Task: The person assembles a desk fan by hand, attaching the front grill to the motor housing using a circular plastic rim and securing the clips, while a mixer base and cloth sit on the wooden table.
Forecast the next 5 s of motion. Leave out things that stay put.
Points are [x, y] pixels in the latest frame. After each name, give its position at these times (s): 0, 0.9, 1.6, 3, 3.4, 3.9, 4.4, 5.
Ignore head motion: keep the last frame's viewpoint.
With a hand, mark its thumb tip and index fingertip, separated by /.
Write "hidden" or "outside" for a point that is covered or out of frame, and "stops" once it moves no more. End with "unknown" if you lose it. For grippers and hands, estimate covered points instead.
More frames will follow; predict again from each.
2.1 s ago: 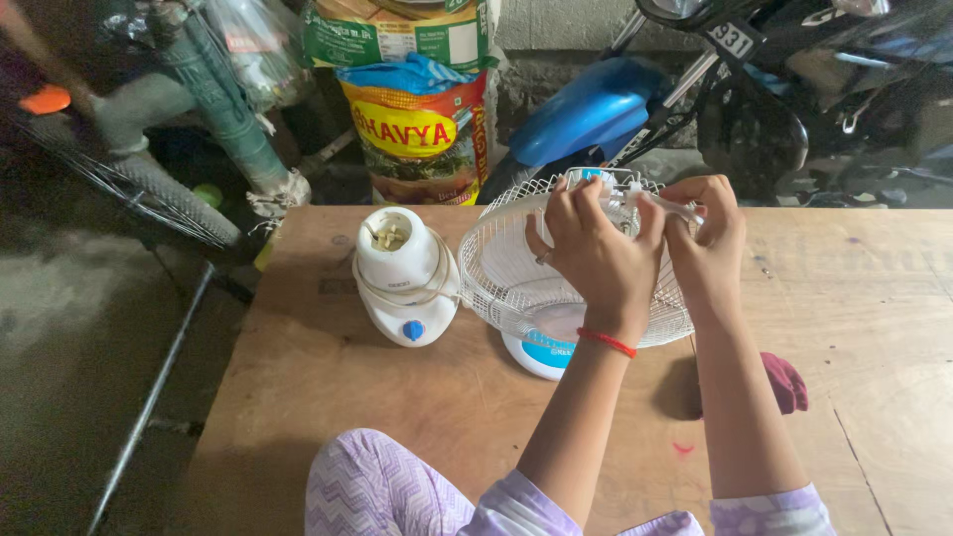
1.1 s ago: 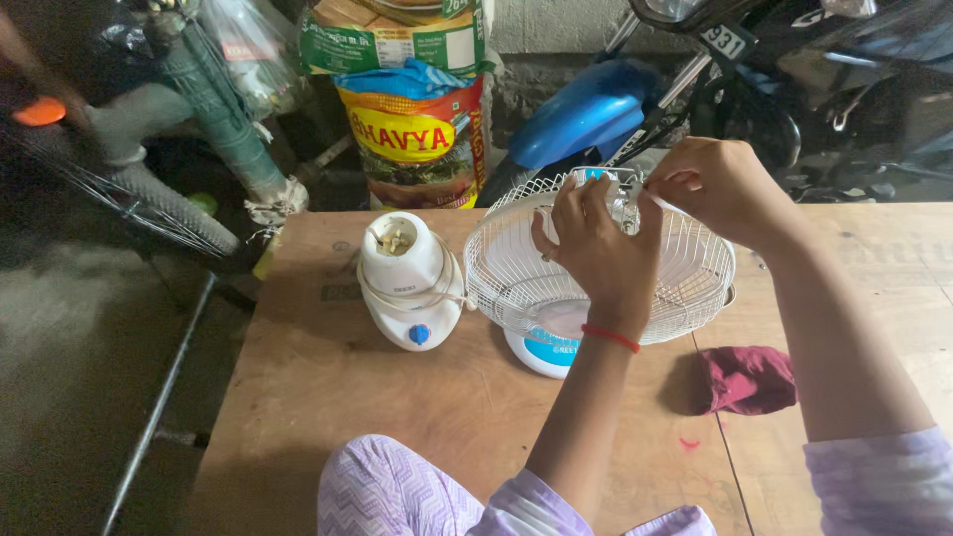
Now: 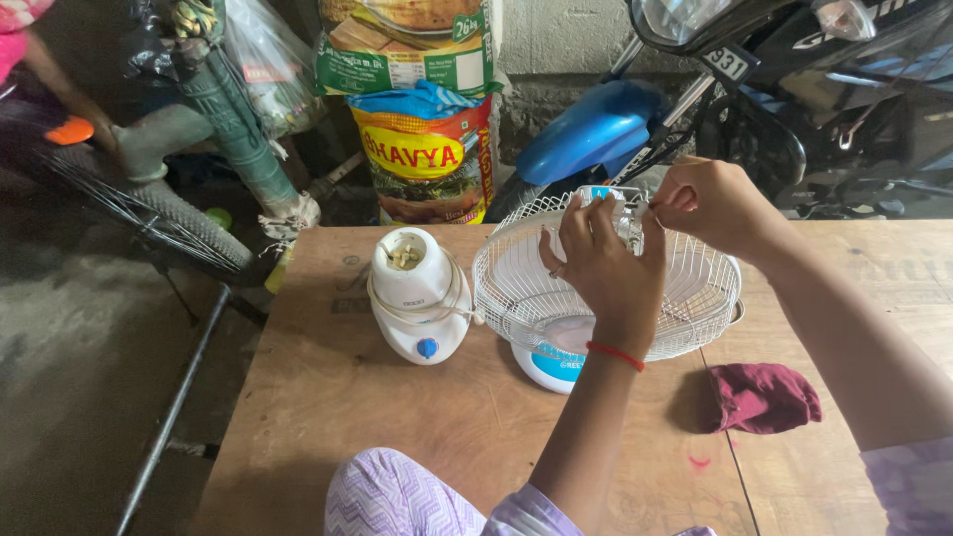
right hand: [660, 214]/[662, 202] [657, 211]/[662, 200] [660, 213]/[660, 205] [637, 211]/[635, 208] [630, 212]/[637, 199] [635, 207]/[632, 200] [632, 216]/[632, 190] [629, 212]/[638, 203]

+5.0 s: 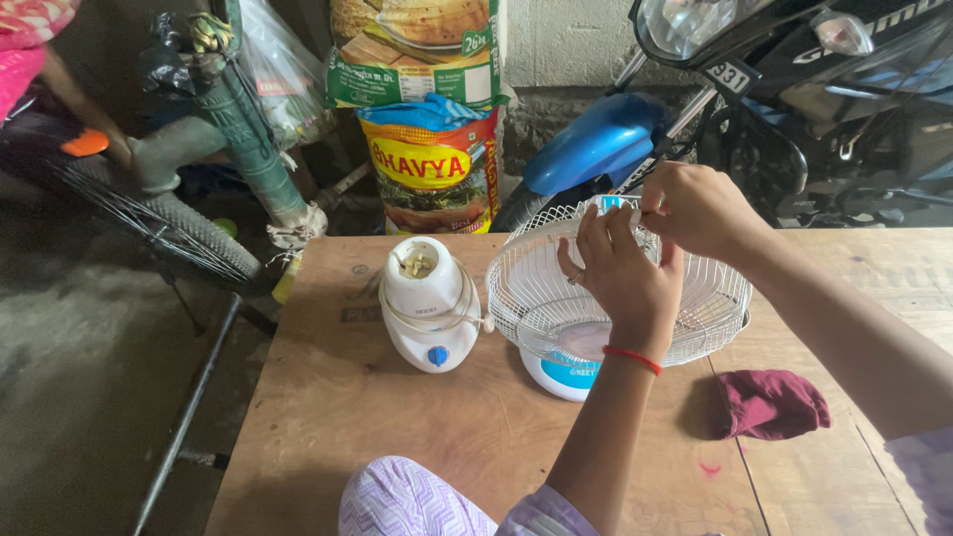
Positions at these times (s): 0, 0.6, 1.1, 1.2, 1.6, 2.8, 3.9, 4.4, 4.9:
left hand: [666, 228]/[628, 209] [664, 224]/[627, 207] [666, 229]/[626, 209] [663, 223]/[626, 209] [669, 229]/[626, 209] [601, 224]/[600, 214] [655, 233]/[629, 212] stops
right hand: [644, 222]/[653, 214] [648, 218]/[652, 209] [650, 216]/[648, 207] [650, 214]/[649, 207] [649, 219]/[652, 211] [685, 233]/[681, 220] [652, 219]/[653, 213] stops

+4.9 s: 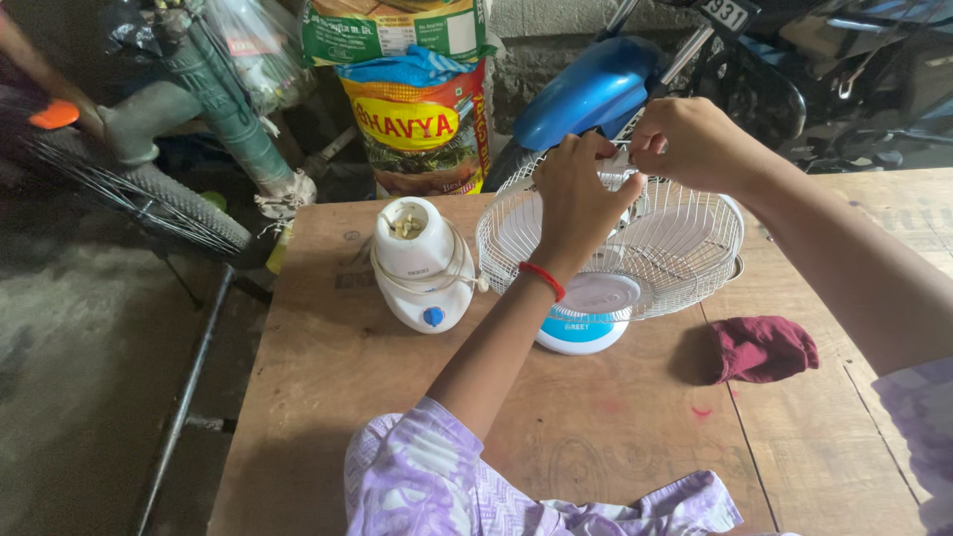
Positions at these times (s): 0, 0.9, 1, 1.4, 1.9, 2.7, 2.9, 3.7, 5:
left hand: [639, 179]/[612, 154] [495, 313]/[494, 325] [528, 324]/[525, 318] [570, 316]/[569, 306] [563, 310]/[556, 299] [585, 316]/[584, 309] [583, 316]/[582, 308] [574, 309]/[588, 307] [605, 264]/[605, 254]
right hand: [638, 160]/[637, 152] [701, 319]/[698, 306] [667, 319]/[663, 310] [640, 319]/[646, 303] [638, 315]/[641, 300] [621, 322]/[626, 303] [621, 322]/[633, 302] [622, 314]/[626, 303] [647, 316]/[653, 305]

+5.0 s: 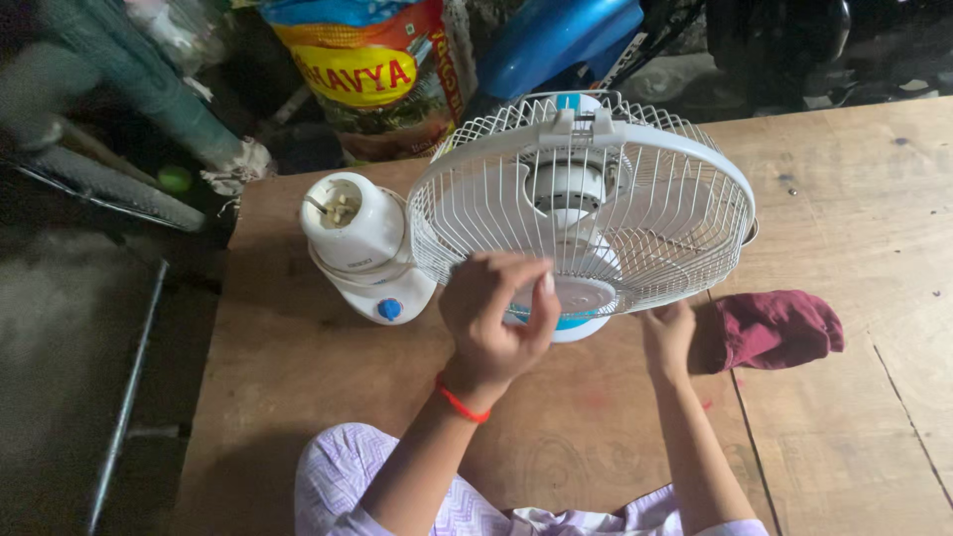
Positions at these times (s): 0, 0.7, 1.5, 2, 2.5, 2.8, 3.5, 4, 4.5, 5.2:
white desk fan grill with plastic rim: [581, 217] [575, 228] [570, 230] [572, 232] [573, 235] [571, 236] [572, 230] [584, 226] stops
left hand: [548, 271]/[544, 260] [577, 149]/[565, 119] [570, 151]/[561, 127] [574, 155]/[561, 129] [574, 151]/[563, 131] [571, 152]/[560, 125] [582, 134]/[584, 120] [591, 115]/[596, 119] [599, 121]/[608, 113] [599, 138]/[610, 93]
right hand: [638, 299]/[644, 286] [589, 144]/[579, 119] [601, 141]/[581, 131] [603, 143]/[604, 134] [601, 136]/[597, 126] [602, 138]/[587, 125] [638, 130]/[630, 121] [634, 114]/[635, 106] stops

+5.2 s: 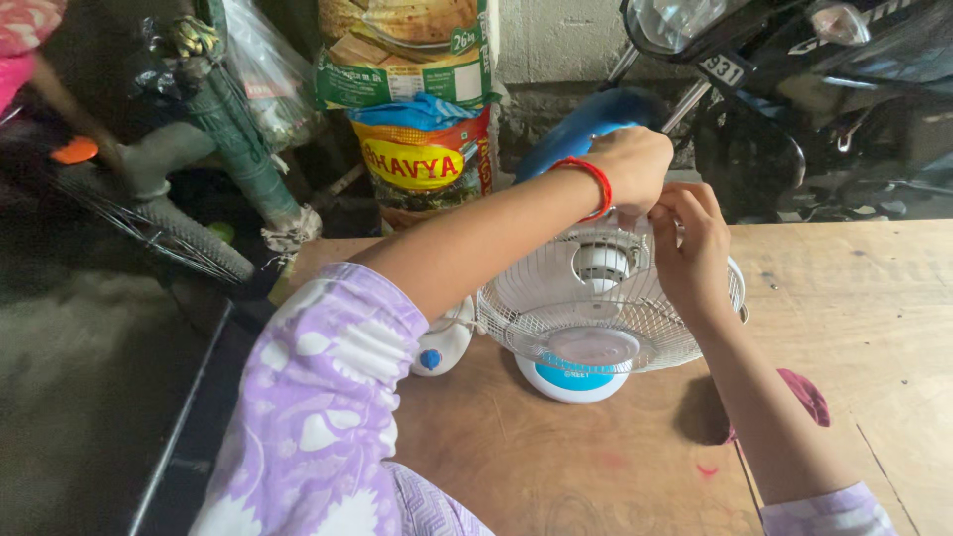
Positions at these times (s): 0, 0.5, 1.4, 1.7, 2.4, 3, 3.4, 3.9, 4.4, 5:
white desk fan grill with plastic rim: [610, 290] [610, 291] [614, 294] [609, 293] [609, 294] [609, 294] [596, 289] stops
left hand: [623, 221]/[632, 189] [647, 211]/[646, 203] [621, 219]/[626, 210] [621, 229]/[617, 206] [628, 212]/[630, 193] [632, 219]/[626, 202] [601, 232]/[604, 185] [604, 230]/[590, 195] stops
right hand: [659, 208]/[655, 204] [663, 210]/[660, 207] [666, 208]/[661, 206] [666, 210]/[661, 208] [669, 207]/[662, 207] [646, 219]/[648, 201] [622, 226]/[627, 206] [626, 217]/[621, 219] [620, 221]/[620, 210] [619, 223]/[617, 209]

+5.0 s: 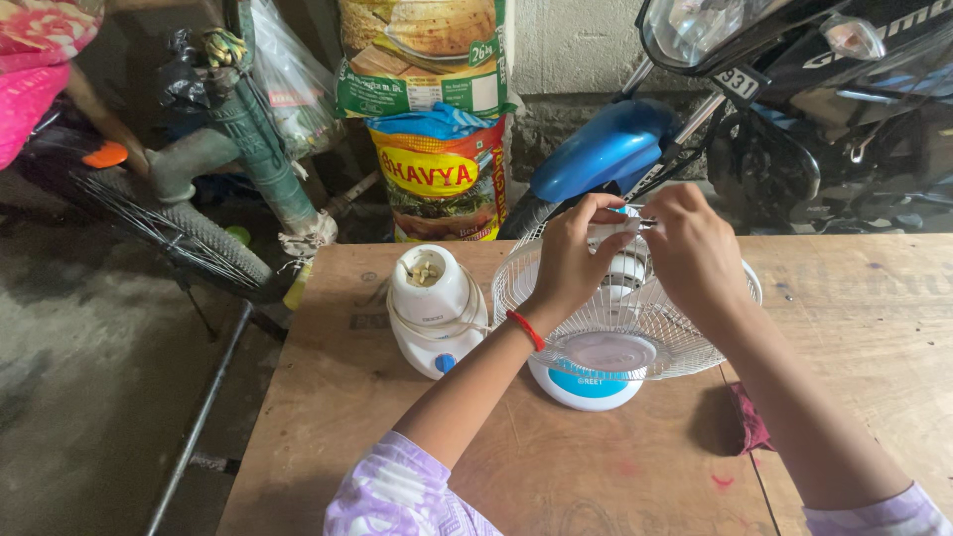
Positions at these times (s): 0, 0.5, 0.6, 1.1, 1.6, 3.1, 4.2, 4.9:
left hand: [632, 233]/[620, 204] [633, 234]/[622, 207] [634, 234]/[624, 207] [496, 350]/[486, 342] [544, 358]/[569, 349] [547, 361]/[561, 351] [598, 368]/[594, 359] [578, 370]/[580, 364]
right hand: [649, 233]/[647, 219] [654, 230]/[646, 224] [650, 228]/[647, 224] [666, 232]/[664, 227] [656, 236]/[658, 229] [661, 379]/[654, 364] [653, 371]/[637, 362] [648, 359]/[633, 349]

